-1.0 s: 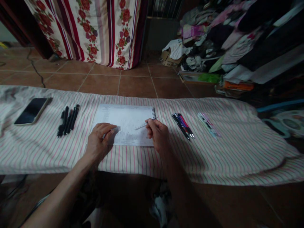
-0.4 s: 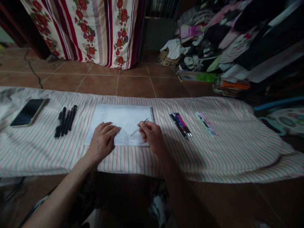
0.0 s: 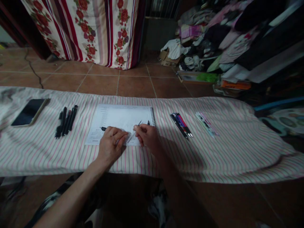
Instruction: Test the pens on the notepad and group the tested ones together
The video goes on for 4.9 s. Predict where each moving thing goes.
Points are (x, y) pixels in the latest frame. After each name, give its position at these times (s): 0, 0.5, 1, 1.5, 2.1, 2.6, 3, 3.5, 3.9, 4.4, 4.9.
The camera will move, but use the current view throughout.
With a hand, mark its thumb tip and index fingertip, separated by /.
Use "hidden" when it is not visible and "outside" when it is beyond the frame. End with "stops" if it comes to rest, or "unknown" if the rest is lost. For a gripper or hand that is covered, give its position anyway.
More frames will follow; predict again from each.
left hand: (125, 135)/(128, 134) (132, 133)/(130, 138) (137, 134)/(133, 136) (132, 130)/(131, 134) (134, 131)/(134, 136) (136, 132)/(136, 136) (135, 132)/(135, 136) (103, 130)/(112, 125) (106, 129)/(110, 127) (107, 128)/(108, 126) (105, 128)/(107, 126)
right hand: (134, 126)/(137, 135) (138, 125)/(139, 132) (145, 129)/(149, 126) (149, 123)/(149, 125) (148, 120)/(149, 123) (154, 120)/(154, 123) (153, 122)/(152, 121) stops

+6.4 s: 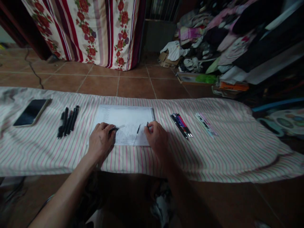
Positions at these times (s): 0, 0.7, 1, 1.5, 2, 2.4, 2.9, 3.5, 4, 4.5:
clear pen barrel with black clip: (114, 129) (115, 128) (115, 129) (119, 128) (123, 128) (129, 130) (131, 130) (131, 131) (132, 130) (129, 130)
thin ink refill: (138, 131) (138, 131) (138, 130) (135, 129) (143, 118) (151, 118) (151, 119) (151, 119) (146, 121) (141, 122)
left hand: (114, 131)/(115, 127) (116, 130)/(116, 128) (116, 131)/(117, 129) (118, 131)/(119, 130) (122, 129)/(122, 127) (128, 132)/(128, 130) stops
right hand: (147, 127)/(149, 126) (136, 132)/(140, 136) (138, 133)/(140, 135) (137, 133)/(139, 135) (142, 121)/(142, 126) (151, 117)/(149, 123) (150, 118)/(147, 122) (150, 118)/(147, 122) (144, 121)/(144, 124) (138, 126)/(137, 127)

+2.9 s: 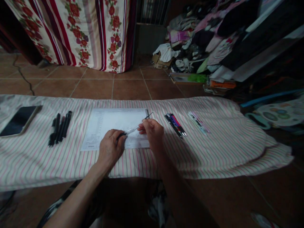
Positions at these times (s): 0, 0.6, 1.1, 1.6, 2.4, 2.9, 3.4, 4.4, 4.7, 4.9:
thin ink refill: (144, 120) (144, 121) (139, 123) (135, 124) (136, 127) stops
right hand: (144, 119)/(142, 124) (143, 120)/(142, 124) (137, 123)/(138, 126) (133, 129)/(132, 129) (137, 126)/(133, 126) (138, 125)/(134, 125) (139, 125)/(135, 127) stops

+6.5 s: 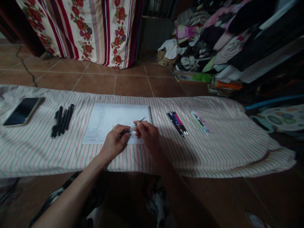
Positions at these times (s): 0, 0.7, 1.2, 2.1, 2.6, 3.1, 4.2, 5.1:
clear pen barrel with black clip: (125, 132) (119, 128) (122, 128) (125, 131) stops
thin ink refill: (138, 123) (128, 118) (129, 118) (134, 123) (134, 124) (134, 125) (134, 126) hidden
black pen grip and tip section: hidden (146, 126) (145, 124) (154, 114) (151, 113) (149, 114) (145, 116) (140, 120)
left hand: (128, 134)/(131, 130) (126, 128)/(122, 126) (128, 130)/(126, 126) (130, 133)/(129, 131) stops
right hand: (138, 122)/(134, 124) (151, 122)/(152, 123) (142, 127)/(146, 128) (152, 115)/(151, 117) (150, 114)/(149, 115) (148, 115)/(147, 114) (144, 118)/(143, 117) (139, 122)/(138, 120)

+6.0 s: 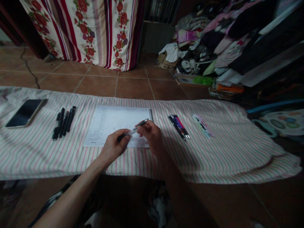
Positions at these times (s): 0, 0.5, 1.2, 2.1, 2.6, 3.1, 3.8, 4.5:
clear pen barrel with black clip: (125, 134) (126, 135) (128, 135) (130, 137) (133, 141) (132, 141) stops
black pen grip and tip section: (142, 124) (143, 126) (142, 131) (138, 137) (140, 140) (141, 140) (138, 141) (138, 139)
left hand: (129, 137)/(130, 133) (130, 137)/(131, 134) (132, 137)/(133, 132) (132, 140)/(133, 137) (132, 143)/(138, 139) (132, 143)/(136, 141) (133, 144)/(137, 140) (131, 142)/(135, 138)
right hand: (137, 127)/(139, 126) (136, 128)/(140, 128) (133, 131)/(138, 133) (138, 139)/(136, 139) (139, 141)/(137, 141) (138, 142)/(137, 141) (136, 139)/(140, 145) (139, 139)/(137, 139)

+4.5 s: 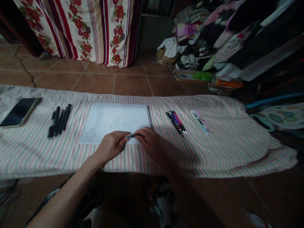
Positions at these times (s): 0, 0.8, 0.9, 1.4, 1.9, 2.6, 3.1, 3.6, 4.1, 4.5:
black pen grip and tip section: (134, 136) (133, 135) (134, 135) (134, 136) (133, 136) (133, 135) (133, 135) (134, 134) (137, 131) (138, 130)
right hand: (136, 135)/(133, 136) (135, 136)/(133, 134) (135, 135)/(134, 135) (136, 132)/(135, 132) (135, 135)/(136, 141) (135, 134)/(135, 139) (135, 134)/(134, 135) (135, 135)/(133, 135) (134, 132)/(136, 125) (135, 132)/(136, 131)

